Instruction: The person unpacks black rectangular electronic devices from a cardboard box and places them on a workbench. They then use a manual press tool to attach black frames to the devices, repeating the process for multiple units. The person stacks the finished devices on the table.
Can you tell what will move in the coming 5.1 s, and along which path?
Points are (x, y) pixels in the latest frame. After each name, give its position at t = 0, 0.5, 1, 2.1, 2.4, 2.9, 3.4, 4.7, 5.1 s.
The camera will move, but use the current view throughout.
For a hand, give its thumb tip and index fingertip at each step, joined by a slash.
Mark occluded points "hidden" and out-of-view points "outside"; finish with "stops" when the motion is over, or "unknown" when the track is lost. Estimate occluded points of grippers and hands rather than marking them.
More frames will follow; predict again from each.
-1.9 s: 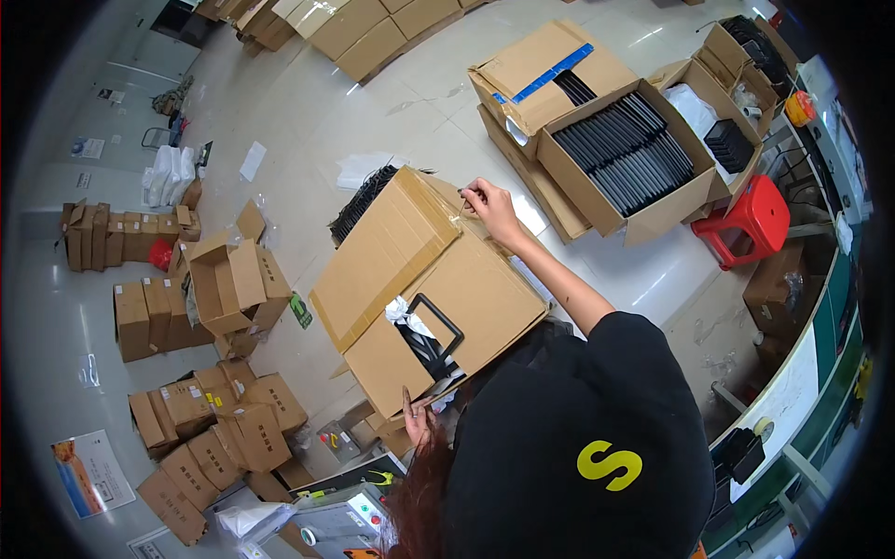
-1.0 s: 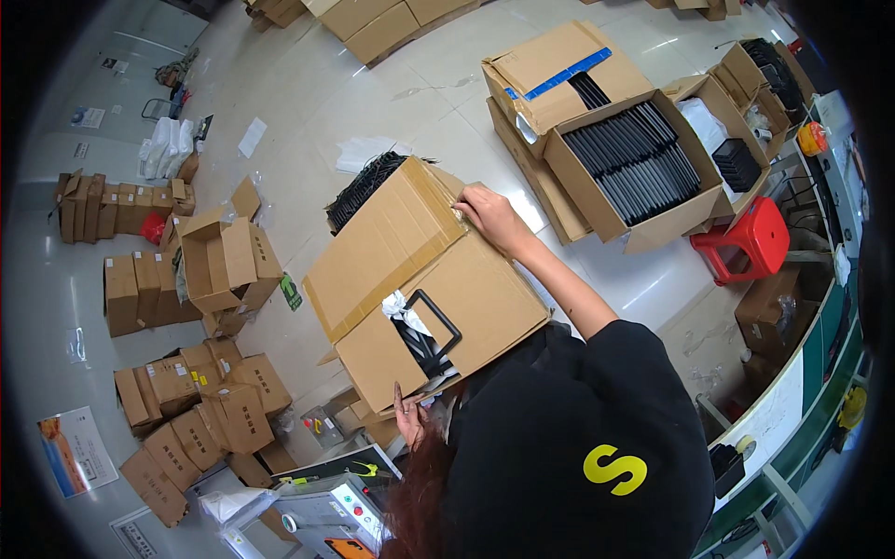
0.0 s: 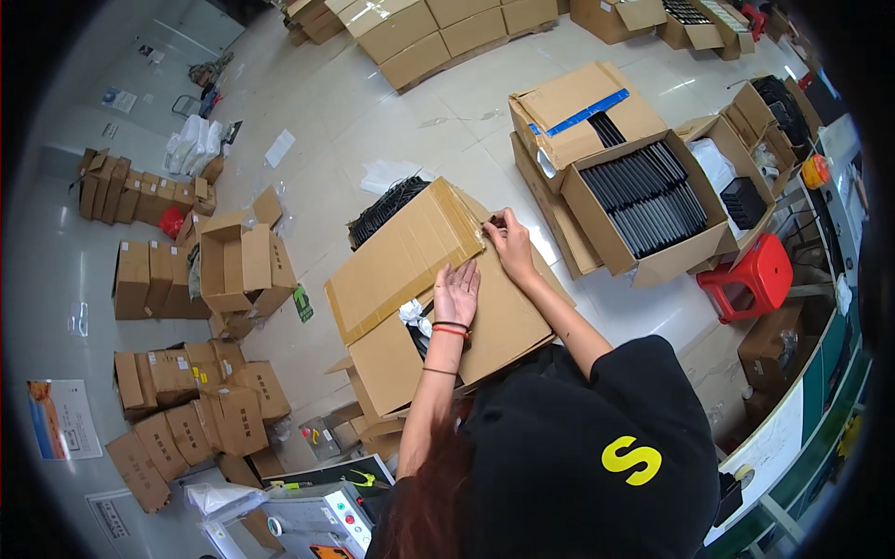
large cardboard box of frames: (441, 296) (443, 297) (411, 333) (384, 311) (383, 309) (401, 315) (412, 307) (432, 304) (430, 303)
small thin cutting blade: (492, 222) (483, 234) (466, 222) (344, 466) hidden hidden hidden hidden hidden
left hand: (449, 266)/(466, 260) (441, 262)/(454, 250) (424, 378)/(389, 378) (450, 380)/(435, 371) (437, 385)/(428, 378) (402, 379)/(391, 374) (398, 379)/(375, 374) (417, 399)/(375, 389) (407, 401)/(376, 393)
right hand: (485, 224)/(496, 222) (482, 233)/(492, 230) (469, 223)/(466, 217) (344, 470)/(343, 464) (326, 429)/(326, 428) (433, 320)/(415, 312) (414, 299)/(403, 293) (407, 224)/(408, 214) (397, 233)/(406, 219)

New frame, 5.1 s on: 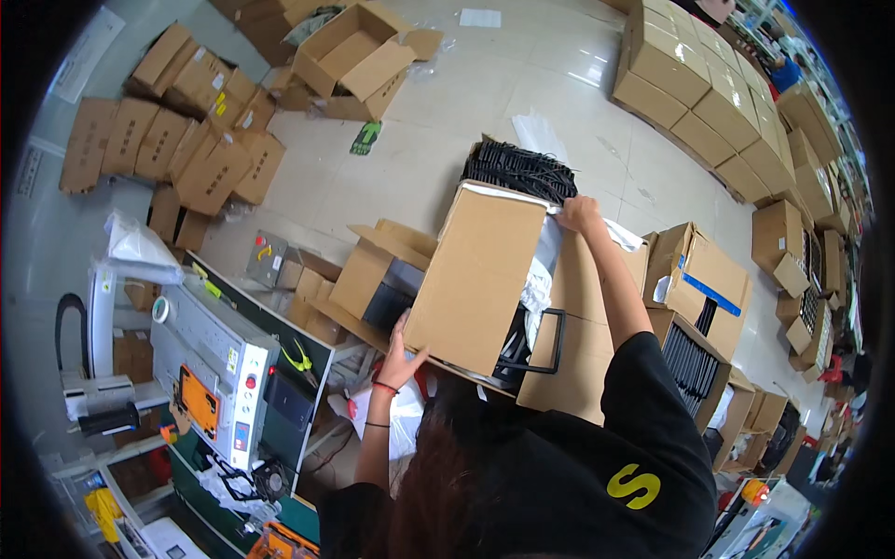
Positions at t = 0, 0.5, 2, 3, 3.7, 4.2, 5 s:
large cardboard box of frames: (529, 296) (524, 299) (518, 289) (508, 295) (507, 293) (501, 282) (518, 306)
black rectangular plastic frame: (536, 340) (536, 340) (536, 340) (536, 340) (536, 340) (536, 340) (492, 323)
left hand: (429, 348)/(405, 312) (434, 354)/(412, 320) (424, 320)/(419, 318) (408, 346)/(404, 341) (400, 344)/(394, 341) (368, 343)/(349, 352) (506, 358)/(503, 327)
right hand: (555, 214)/(569, 211) (568, 215)/(580, 212) (567, 216)/(574, 213) (565, 205)/(557, 187) (531, 212)/(537, 182) (527, 274)/(553, 247) (593, 255)/(611, 223)

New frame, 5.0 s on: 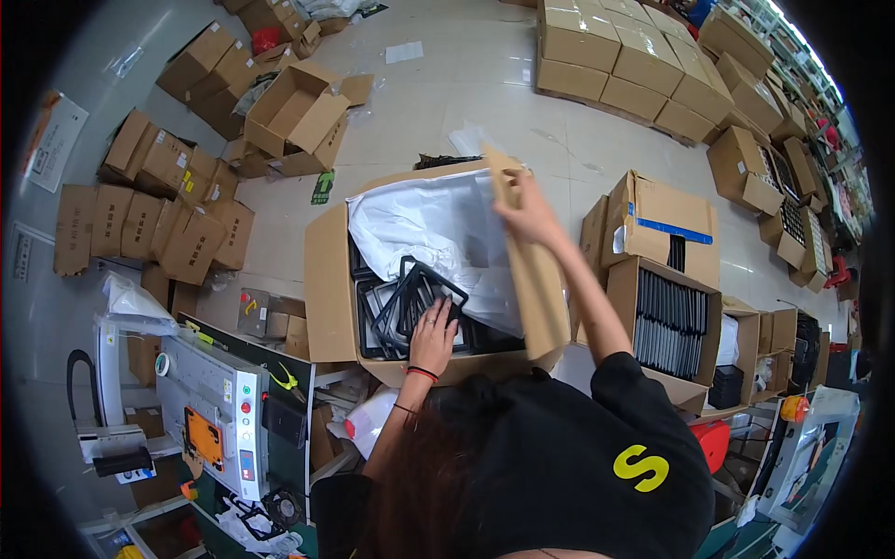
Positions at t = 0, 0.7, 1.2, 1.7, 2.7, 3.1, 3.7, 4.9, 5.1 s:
black rectangular plastic frame: (431, 293) (430, 290) (435, 299) (432, 302) (434, 310) stops
white packing sheet: (434, 238) (434, 238) (448, 238) (462, 209) (384, 305) (315, 425) (363, 372) (380, 373) (383, 374)
left hand: (458, 326)/(447, 299) (439, 330)/(440, 308) (440, 337)/(442, 321) (435, 316)/(416, 290) (405, 359)/(397, 334) (330, 430)/(314, 418) (373, 360)/(360, 372) (397, 375)/(396, 375) (382, 400)/(384, 398)
right hand: (499, 204)/(512, 175) (560, 273)/(553, 271) (495, 285)/(492, 252) (543, 213)/(526, 204) (421, 371)/(390, 320) (341, 435)/(329, 417) (422, 386)/(416, 357) (453, 338)/(433, 310) (384, 326)/(399, 243)

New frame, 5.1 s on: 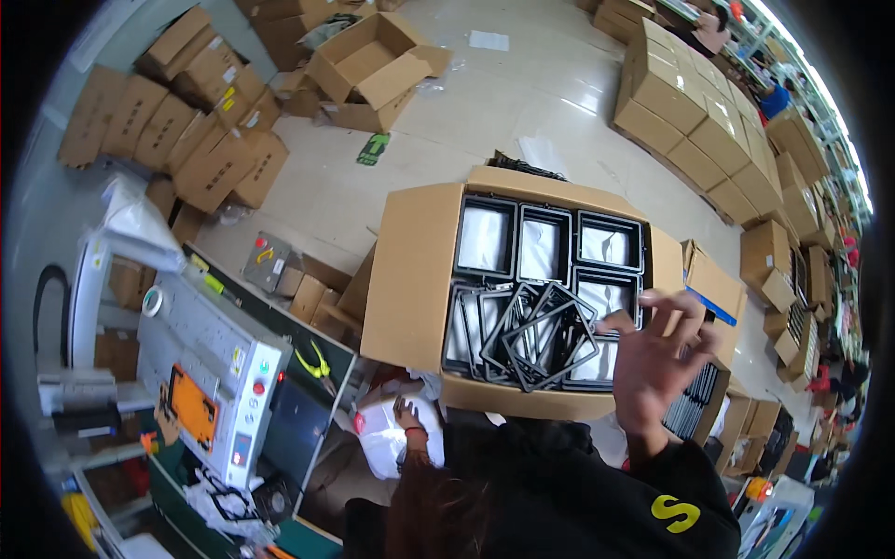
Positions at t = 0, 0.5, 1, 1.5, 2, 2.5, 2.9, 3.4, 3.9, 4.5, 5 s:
black rectangular plastic frame: (551, 345) (551, 345) (551, 345) (551, 345) (551, 345) (551, 345) (551, 345) (547, 332) (582, 343) (178, 424) (196, 439)
red stool with white padded seat: (400, 433) (405, 446) (405, 446) (405, 446) (395, 444) (399, 446) (389, 441) (376, 447) (383, 447) (368, 452) (368, 452)
left hand: (407, 401)/(408, 397) (462, 495)/(467, 490) (470, 503)/(472, 501) (392, 496)/(394, 495) (399, 417)/(377, 401) (426, 443)/(412, 424) (422, 455)/(413, 438) (398, 434)/(395, 421) (389, 414)/(386, 413) (388, 408)/(384, 407) (356, 422)/(358, 418)

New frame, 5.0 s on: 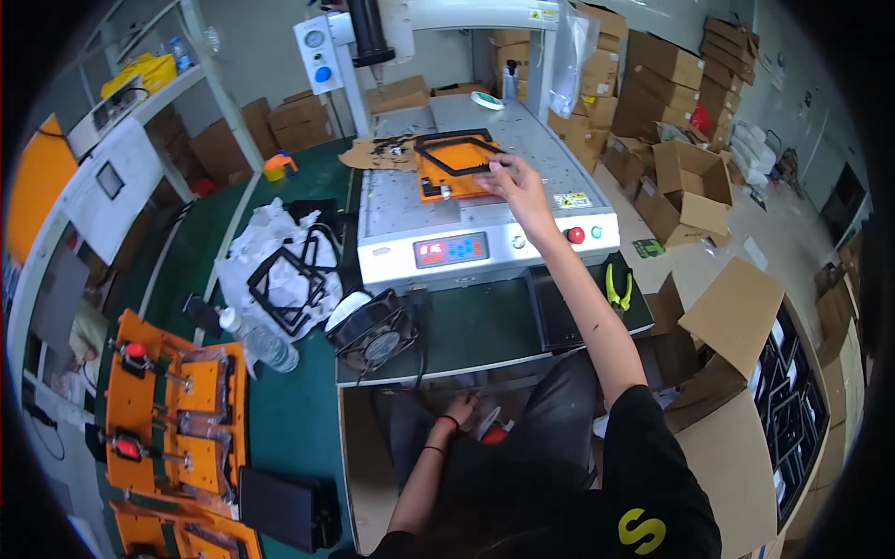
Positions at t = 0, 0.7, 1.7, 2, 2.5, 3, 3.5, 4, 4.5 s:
flat black device panel: (557, 310) (557, 310) (557, 310) (557, 310) (561, 307) (570, 321) (484, 357) (485, 357) (501, 367)
left hand: (477, 396)/(472, 396) (447, 405)/(455, 406) (444, 416)/(447, 414) (450, 417)/(451, 414) (491, 400)/(503, 396) (520, 357)/(515, 322) (495, 364)/(496, 319) (498, 372)/(488, 310) (449, 367)/(366, 324)
right hand: (489, 166)/(485, 159) (466, 173)/(471, 176) (593, 259)/(599, 231) (563, 299)/(592, 258) (557, 349)/(581, 301) (581, 376)/(591, 314) (491, 433)/(500, 353) (556, 401)/(554, 346) (525, 432)/(518, 361)

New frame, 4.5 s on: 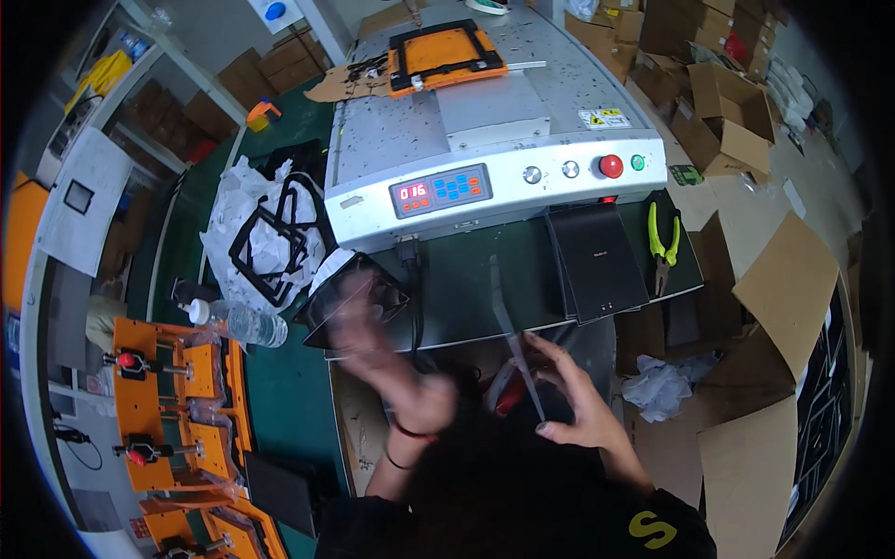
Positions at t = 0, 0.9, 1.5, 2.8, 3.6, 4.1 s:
flat black device panel: (515, 342) (538, 339) (470, 287) (492, 261) (452, 293) (393, 301)
clear plastic bottle with white nozzle: (243, 323) (243, 323) (243, 323) (248, 291) (281, 240) (307, 207)
left hand: (435, 364)/(328, 308) (290, 270)/(312, 258) (295, 300)/(300, 268) (276, 296)/(248, 306) (307, 257)/(293, 243) (297, 242)/(306, 223)
right hand: (537, 432)/(536, 335) (554, 431)/(519, 345) (491, 361)/(463, 289) (502, 341)/(460, 286) (467, 378)/(423, 314) (418, 367)/(390, 304)

